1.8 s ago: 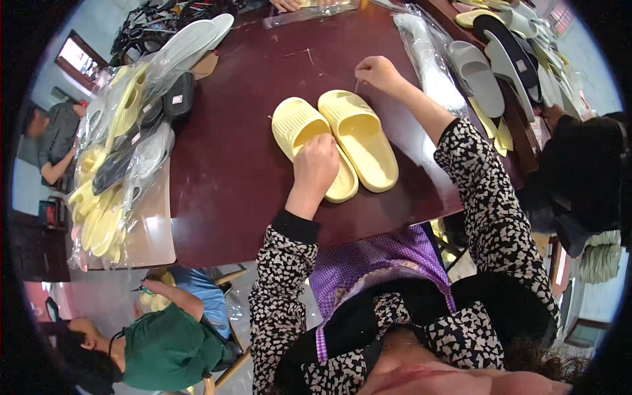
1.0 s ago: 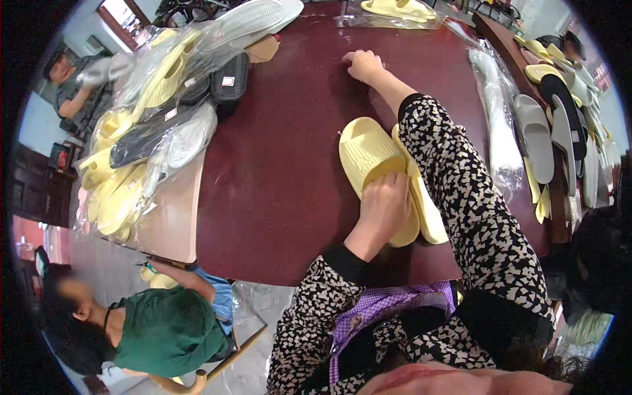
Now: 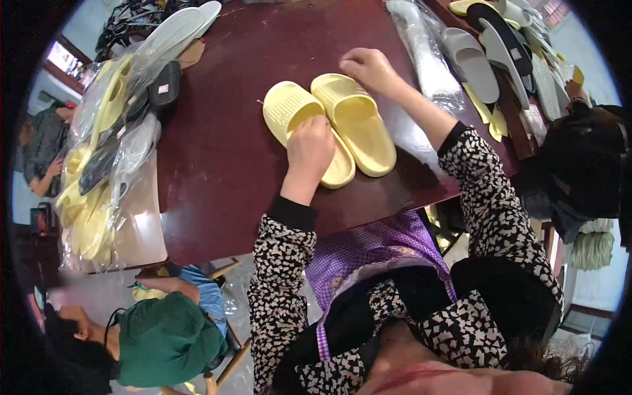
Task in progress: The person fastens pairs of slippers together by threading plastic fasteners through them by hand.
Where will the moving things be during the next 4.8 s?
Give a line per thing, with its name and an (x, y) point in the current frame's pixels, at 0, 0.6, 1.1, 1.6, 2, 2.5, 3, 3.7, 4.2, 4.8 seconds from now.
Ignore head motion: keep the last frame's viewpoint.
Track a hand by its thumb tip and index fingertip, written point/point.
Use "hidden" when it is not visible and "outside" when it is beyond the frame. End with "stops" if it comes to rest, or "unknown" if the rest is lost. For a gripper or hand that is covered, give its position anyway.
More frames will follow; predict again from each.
yellow slipper: (304, 128) (306, 130) (308, 138) (316, 158) (326, 165) stops
clear plastic fastener: (355, 84) (322, 57) (269, 93) (276, 96) (292, 88) (287, 105) (289, 106) (289, 109) (289, 111) (284, 114)
left hand: (325, 125)/(323, 126) (327, 124)/(326, 123) (324, 127)/(325, 122) (277, 107)/(275, 100) (281, 109)/(284, 106) (283, 108)/(284, 107) (284, 108)/(285, 109) (284, 110)/(286, 109) (286, 114)/(288, 114) (280, 120)/(283, 115)
right hand: (340, 64)/(343, 64) (320, 58)/(325, 61) (272, 93)/(274, 92) (280, 96)/(282, 98) (301, 91)/(299, 94) (299, 105)/(296, 106) (299, 107)/(298, 110) (298, 109)/(296, 111) (299, 109)/(298, 111) (299, 115)/(300, 113)

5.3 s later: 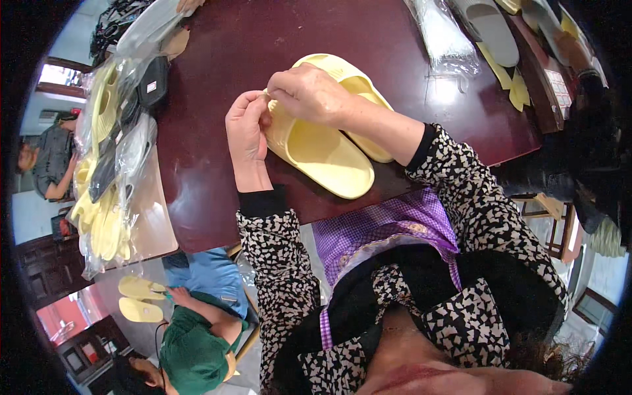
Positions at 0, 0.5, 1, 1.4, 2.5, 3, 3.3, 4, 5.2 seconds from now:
yellow slipper: (316, 148) (316, 148) (316, 148) (316, 148) (303, 143) (306, 144) (308, 147) outside hidden
yellow slipper: (354, 104) (354, 104) (354, 104) (356, 107) (368, 116) (345, 105) (351, 95) (539, 13) hidden
clear plastic fastener: (267, 93) (263, 79) (273, 84) (273, 84) (268, 88) (266, 86) hidden hidden hidden
left hand: (263, 99)/(266, 96) (245, 93)/(246, 91) (241, 94)/(236, 90) (240, 95)/(235, 89) (351, 69)/(354, 51) (452, 146)/(461, 134) (344, 82)/(340, 68) (219, 113)/(213, 107) (359, 98)/(356, 87)
right hand: (280, 92)/(277, 92) (322, 67)/(315, 60) (354, 65)/(357, 58) (345, 103)/(361, 100) (313, 116)/(310, 101) (308, 120)/(319, 110) (311, 120)/(316, 111) unknown

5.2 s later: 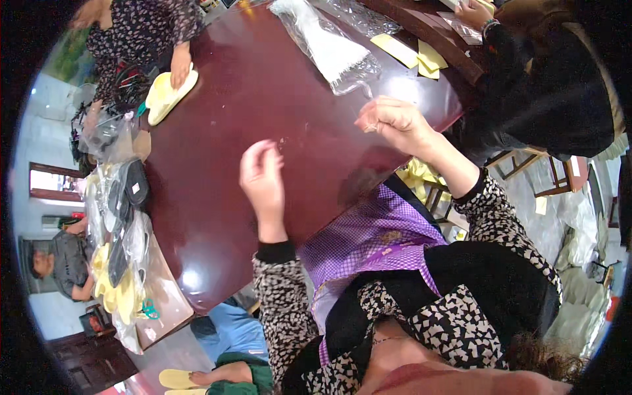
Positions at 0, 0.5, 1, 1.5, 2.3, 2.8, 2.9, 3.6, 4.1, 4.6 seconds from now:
clear plastic fastener: (367, 104) (329, 107) (304, 109) (341, 158) (276, 221) (271, 221) (271, 219) (253, 191) (263, 162) (270, 100)
left hand: (271, 151)/(265, 143) (337, 120)/(337, 110) (314, 115)/(322, 112) (330, 171)/(340, 169) (259, 235)/(265, 228) (251, 232)/(252, 223) (243, 239)/(244, 229) (218, 243)/(218, 237) (241, 232)/(235, 227) (248, 224)/(244, 220)
right hand: (374, 127)/(369, 128) (336, 115)/(331, 111) (327, 64)/(318, 56) (332, 62)/(324, 54) (315, 75)/(302, 69) (282, 202)/(274, 201) (279, 199)/(275, 196) (280, 153)/(278, 150) (280, 135)/(282, 141) (288, 103)/(287, 112)

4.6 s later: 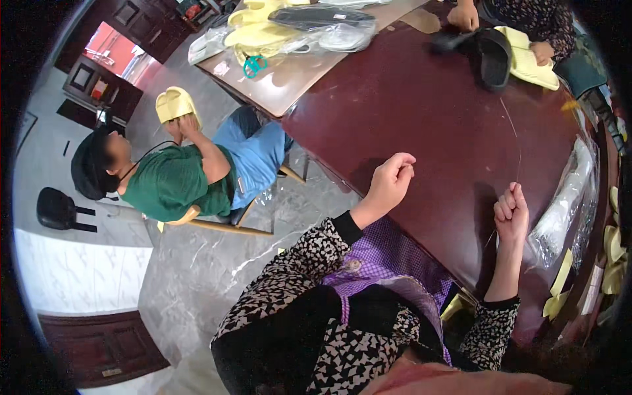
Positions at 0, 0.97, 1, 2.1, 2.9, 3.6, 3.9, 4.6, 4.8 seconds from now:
yellow slipper: (169, 111) (169, 111) (169, 111) (431, 104) (480, 168) stops
yellow slipper: (184, 107) (184, 107) (184, 107) (441, 134) (507, 207) stops
clear plastic fastener: (519, 168) (522, 174) (521, 174) (524, 193) (530, 190) (525, 192) (524, 225) (471, 271) (466, 272)
left hand: (409, 167)/(411, 160) (402, 177)/(405, 170) (402, 178)/(406, 172) (437, 115)/(426, 106) (512, 200)/(510, 203) (498, 196)/(499, 198) (497, 231)/(504, 226) (461, 261)/(468, 259) (457, 261)/(463, 259)
right hand: (519, 185)/(512, 186) (522, 183)/(516, 181) (522, 182)/(516, 180) (529, 182)/(526, 181) (539, 189)/(537, 183) (541, 189)/(537, 187) (536, 211)/(531, 217) (486, 257)/(484, 265) (482, 261)/(481, 269)

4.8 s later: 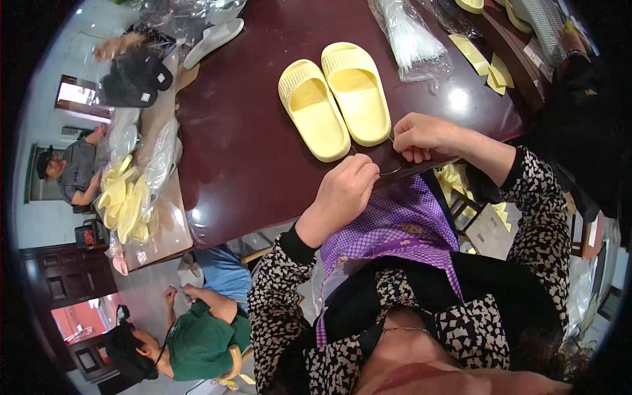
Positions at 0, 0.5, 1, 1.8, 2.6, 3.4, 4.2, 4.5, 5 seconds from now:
yellow slipper: (313, 110) (313, 110) (308, 105) (312, 107) (314, 111) (319, 137) stops
clear plastic fastener: (394, 171) (363, 119) (354, 90) (299, 47) (281, 73) (269, 77) (279, 86) (280, 89) (284, 91)
left hand: (374, 176)/(373, 170) (353, 129)/(351, 126) (330, 103)/(328, 103) (326, 101)/(325, 102) (324, 101)/(324, 100) (276, 91)/(279, 86) (272, 90)/(275, 90) (274, 92)/(277, 91) (277, 94)/(280, 92)
right hand: (396, 147)/(404, 151) (372, 98)/(377, 105) (365, 70)/(378, 80) (308, 49)/(310, 48) (292, 71)/(291, 72) (275, 79)/(273, 80) (288, 87)/(288, 90) stops

